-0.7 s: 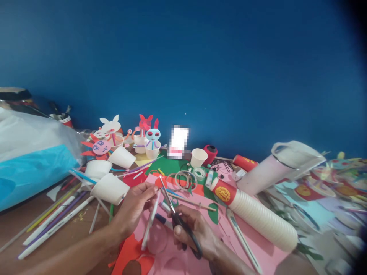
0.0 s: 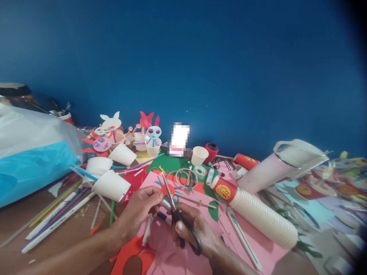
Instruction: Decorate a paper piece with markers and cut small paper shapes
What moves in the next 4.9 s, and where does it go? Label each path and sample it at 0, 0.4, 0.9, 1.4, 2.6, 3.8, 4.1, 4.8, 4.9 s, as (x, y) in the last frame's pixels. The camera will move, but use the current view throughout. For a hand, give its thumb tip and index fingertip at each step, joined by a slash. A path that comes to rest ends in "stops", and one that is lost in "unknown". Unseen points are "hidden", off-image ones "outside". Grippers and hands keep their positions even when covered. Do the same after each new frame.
black-handled scissors: (175, 212) (175, 212) (175, 214) (179, 212) (175, 213) (198, 180) (193, 176) (176, 206) (176, 206)
small red paper cutout: (164, 191) (166, 191) (167, 192) (171, 192) (165, 192) (159, 183) (159, 185) (149, 167) (150, 166)
left hand: (164, 194)/(161, 204) (165, 194)/(159, 204) (165, 195)/(159, 205) (166, 194)/(161, 204) (165, 196)/(162, 202) (158, 187)/(154, 191) (159, 188)/(157, 192) (148, 172)/(146, 178) (149, 172)/(147, 178)
right hand: (176, 229)/(171, 217) (176, 230)/(172, 219) (176, 228)/(171, 220) (176, 226)/(173, 220) (173, 227)/(170, 217) (200, 185)/(193, 184) (198, 173)/(190, 178) (177, 222)/(168, 210) (176, 224)/(168, 211)

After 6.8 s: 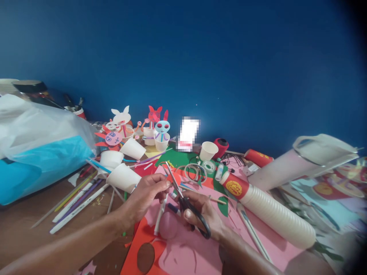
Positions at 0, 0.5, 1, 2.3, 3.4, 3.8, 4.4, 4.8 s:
right hand: (184, 216)/(177, 201) (182, 215)/(177, 200) (181, 218)/(176, 202) (176, 219)/(175, 201) (175, 217)/(173, 201) stops

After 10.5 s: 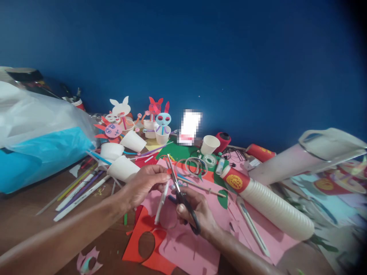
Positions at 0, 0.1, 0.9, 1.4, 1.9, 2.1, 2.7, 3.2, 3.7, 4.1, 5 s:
left hand: (171, 177)/(169, 178) (171, 177)/(168, 178) (167, 179)/(164, 178) (167, 178)/(166, 178) (167, 179)/(165, 180) (167, 179)/(165, 180) (166, 178)/(165, 177) stops

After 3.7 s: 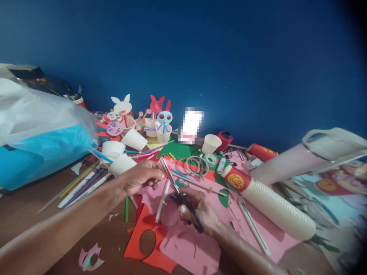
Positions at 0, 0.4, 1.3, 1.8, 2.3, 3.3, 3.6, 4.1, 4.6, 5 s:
black-handled scissors: (179, 196) (180, 196) (183, 197) (191, 196) (200, 179) (205, 178) (207, 177) (208, 180) (213, 182) (221, 187)
small red paper cutout: (166, 174) (166, 173) (165, 173) (167, 173) (167, 168) (173, 176) (166, 164) (168, 167) (178, 181) (181, 185)
left hand: (165, 177)/(163, 176) (165, 176)/(163, 175) (164, 177)/(163, 177) (165, 178)/(158, 180) (165, 173)/(165, 174) (171, 177)/(169, 180) (164, 167)/(163, 169) (168, 169)/(167, 171) (176, 182)/(176, 183) (179, 187)/(178, 189)
right hand: (177, 213)/(174, 196) (177, 211)/(174, 195) (180, 212)/(177, 195) (192, 211)/(184, 197) (204, 185)/(201, 171) (212, 183)/(208, 177) (216, 183)/(208, 176) (219, 184)/(211, 181) (196, 182)/(190, 182) (184, 189)/(184, 191)

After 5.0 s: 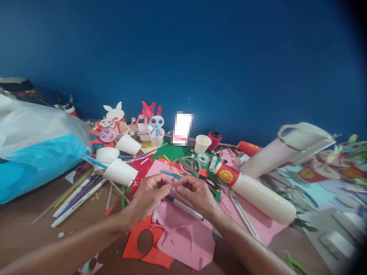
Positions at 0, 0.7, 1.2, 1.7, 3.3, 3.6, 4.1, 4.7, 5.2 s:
black-handled scissors: (208, 182) (208, 182) (204, 181) (201, 180) (200, 175) (211, 186) (221, 188) (206, 199) (200, 191)
red paper sheet with oval hole: (143, 235) (143, 235) (143, 235) (143, 235) hidden (175, 184) (155, 181) (153, 188) (148, 200)
pink paper sheet: (182, 225) (182, 225) (182, 225) (182, 225) hidden (178, 169) (186, 189) (183, 199) (180, 206)
left hand: (172, 186)/(172, 188) (175, 189)/(172, 194) (164, 174)/(163, 178) (158, 170)/(160, 172) unknown
right hand: (177, 187)/(177, 189) (175, 191)/(177, 197) (195, 179)/(192, 182) (209, 186)/(205, 179) (206, 183)/(200, 173) (214, 203)/(202, 178) (233, 208)/(220, 181) (219, 214)/(207, 197) (211, 197)/(206, 190)

